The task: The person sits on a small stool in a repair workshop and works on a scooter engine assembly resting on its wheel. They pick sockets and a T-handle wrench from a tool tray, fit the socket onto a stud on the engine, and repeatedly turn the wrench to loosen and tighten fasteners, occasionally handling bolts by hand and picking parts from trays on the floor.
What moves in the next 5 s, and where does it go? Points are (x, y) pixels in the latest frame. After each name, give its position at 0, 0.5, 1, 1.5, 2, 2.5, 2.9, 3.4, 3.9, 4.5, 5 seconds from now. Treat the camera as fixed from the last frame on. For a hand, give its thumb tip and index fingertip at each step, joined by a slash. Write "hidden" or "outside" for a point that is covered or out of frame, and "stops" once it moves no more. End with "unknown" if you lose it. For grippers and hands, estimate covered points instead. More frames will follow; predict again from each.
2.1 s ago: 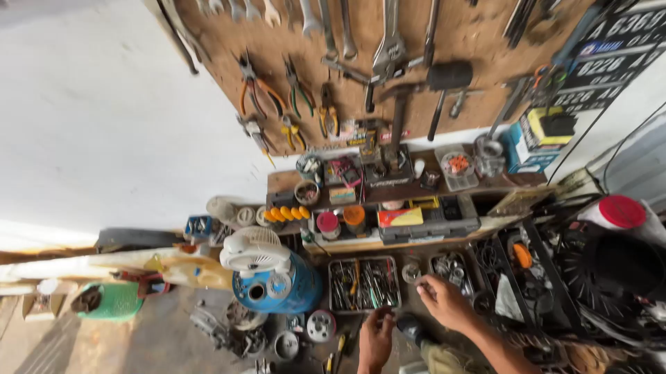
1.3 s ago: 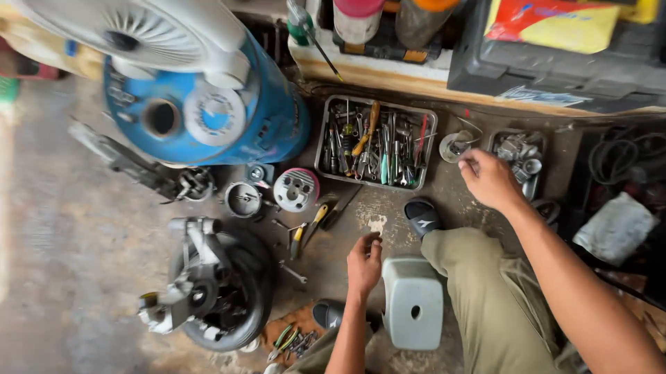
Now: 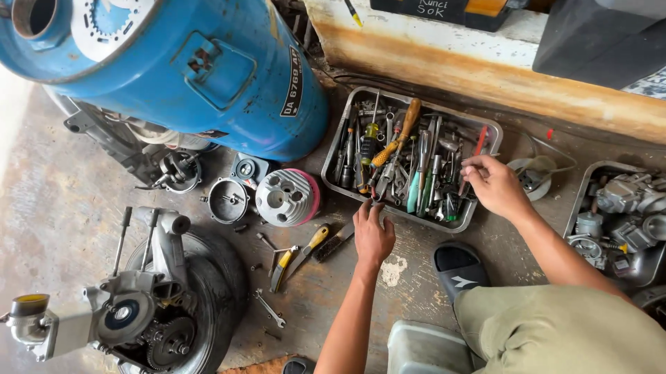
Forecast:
large wooden-handled screwdriver: (410, 118) (410, 118) (410, 118) (410, 118) (410, 118) (410, 118) (410, 118) (410, 118) (421, 121) (453, 134) (364, 138)
small orange-handled screwdriver: (385, 154) (385, 154) (385, 154) (385, 154) (385, 154) (384, 142) (384, 141) (400, 156) (394, 161) (347, 163) (344, 157)
left hand: (388, 221)/(383, 206) (388, 197)/(370, 176) (385, 175)/(366, 156) (409, 176)/(383, 148) (410, 183)/(383, 151) (389, 171)/(384, 150) (388, 173)/(381, 152) (412, 193)/(401, 168) (395, 181)/(387, 164) (350, 180)/(339, 167) (345, 165)/(345, 168)
right hand: (470, 170)/(463, 163) (455, 178)/(449, 171) (463, 151)/(456, 144) (465, 143)/(456, 137) (448, 154)/(443, 148) (454, 156)/(448, 149) (449, 156)/(444, 147) (438, 162)/(437, 152) (428, 162)/(428, 168) (458, 174)/(456, 181) (368, 187)/(364, 191)

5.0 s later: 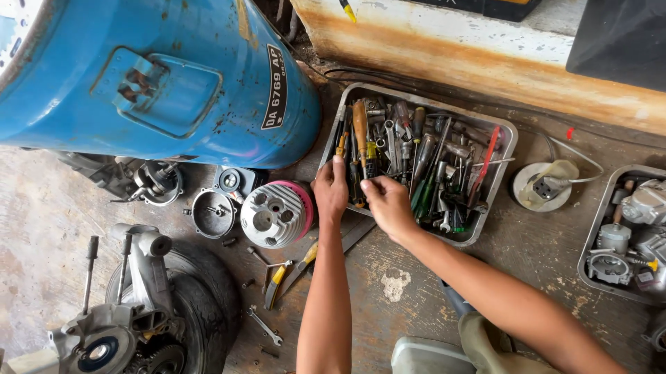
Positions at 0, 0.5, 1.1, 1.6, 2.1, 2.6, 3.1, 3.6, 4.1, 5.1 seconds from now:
large wooden-handled screwdriver: (360, 127) (349, 140) (345, 132) (350, 133) (350, 133) (350, 133) (350, 133) (350, 133) (350, 133) hidden
yellow and black screwdriver: (370, 156) (370, 156) (370, 156) (360, 141) (362, 141) (367, 146) (364, 150) (372, 146) (372, 146) hidden
left hand: (341, 157)/(341, 161) (352, 169)/(339, 167) (378, 179)/(339, 158) (352, 172)/(342, 162) (356, 172)/(344, 163) (362, 191)/(342, 162) (360, 191)/(347, 164) (399, 174)/(388, 164) (434, 219)/(429, 213) (121, 350)/(144, 346)
right hand: (366, 183)/(362, 188) (355, 242)/(356, 241) (363, 243)/(367, 241) (389, 204)/(380, 197) (416, 184)/(410, 181) (427, 182)/(422, 182) (432, 173)/(424, 169) (427, 140)/(410, 129) (500, 159)/(484, 148) (236, 346)/(243, 336)

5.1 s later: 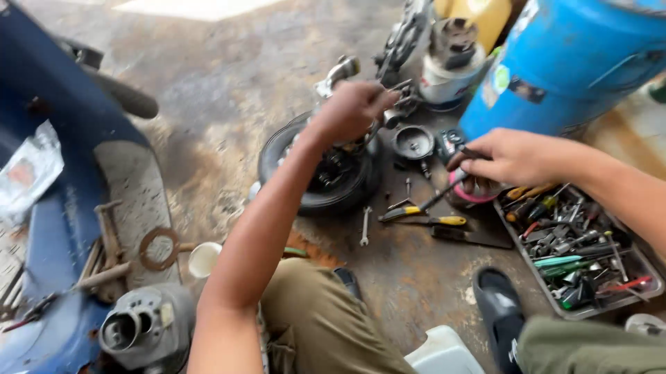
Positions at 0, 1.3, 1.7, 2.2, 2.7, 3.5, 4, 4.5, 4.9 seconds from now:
T-handle socket wrench: (442, 193) (354, 177) (354, 177) (354, 175) (359, 177) (354, 179) (357, 181) (354, 177) (353, 178)
left hand: (397, 97)/(388, 113) (334, 165)/(330, 148) (335, 173)/(327, 143) (346, 170)/(327, 146) (346, 165)/(327, 147) (345, 158)/(326, 147) (350, 165)/(326, 148) (344, 161)/(323, 149) (343, 161)/(325, 146)
right hand: (469, 167)/(459, 170) (360, 192)/(349, 173) (357, 191)/(346, 172) (362, 191)/(351, 168) (369, 182)/(359, 173) (368, 199)/(347, 182) (370, 209)/(392, 154) (366, 199)/(352, 176) (362, 201)/(350, 179)

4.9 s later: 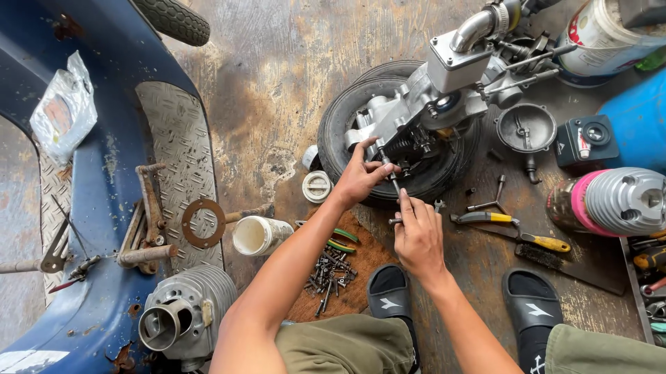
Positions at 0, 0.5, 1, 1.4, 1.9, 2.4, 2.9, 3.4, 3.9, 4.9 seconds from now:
right hand: (399, 215)/(400, 189) (400, 212)/(400, 188) (400, 212)/(401, 186) (411, 204)/(413, 191) (381, 226)/(405, 188) (400, 225)/(421, 182) (405, 201)/(391, 188) (414, 201)/(407, 193) (416, 195)/(395, 185) (413, 201)/(392, 192)

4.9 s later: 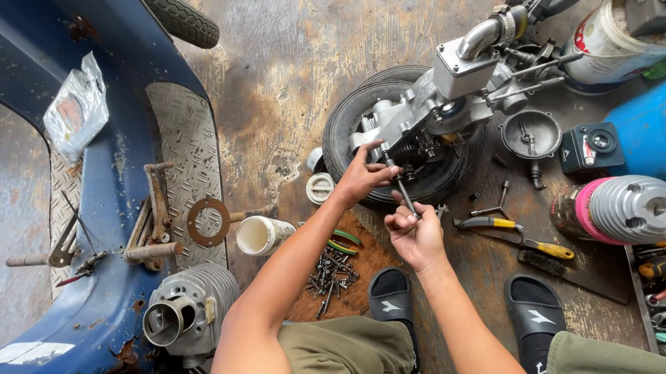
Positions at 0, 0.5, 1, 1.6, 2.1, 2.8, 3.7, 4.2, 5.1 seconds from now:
right hand: (417, 203)/(396, 193) (408, 209)/(403, 193) (408, 206)/(403, 195) (425, 207)/(401, 202) (409, 210)/(404, 197) (401, 213)/(401, 187) (416, 208)/(391, 209) (397, 213)/(406, 194) (402, 227)/(434, 193)

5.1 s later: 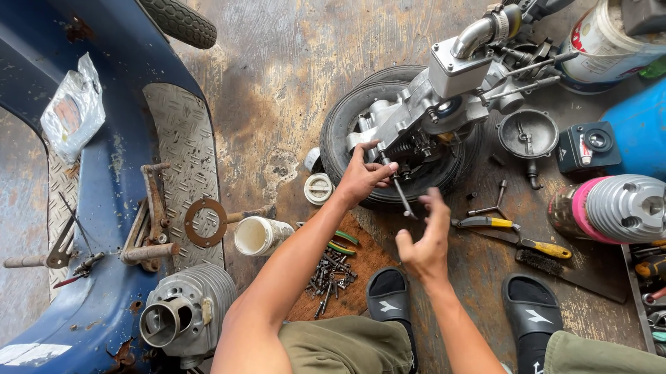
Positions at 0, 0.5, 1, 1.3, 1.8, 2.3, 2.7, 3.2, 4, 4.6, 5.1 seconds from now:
right hand: (402, 226)/(435, 192) (410, 210)/(406, 193) (409, 208)/(406, 192) (413, 202)/(415, 195) (396, 187)/(395, 190) (394, 189)/(400, 193) (392, 187)/(399, 192) (392, 187)/(406, 195) (392, 182)/(402, 190) (394, 180)/(398, 188) (413, 182)/(386, 184)

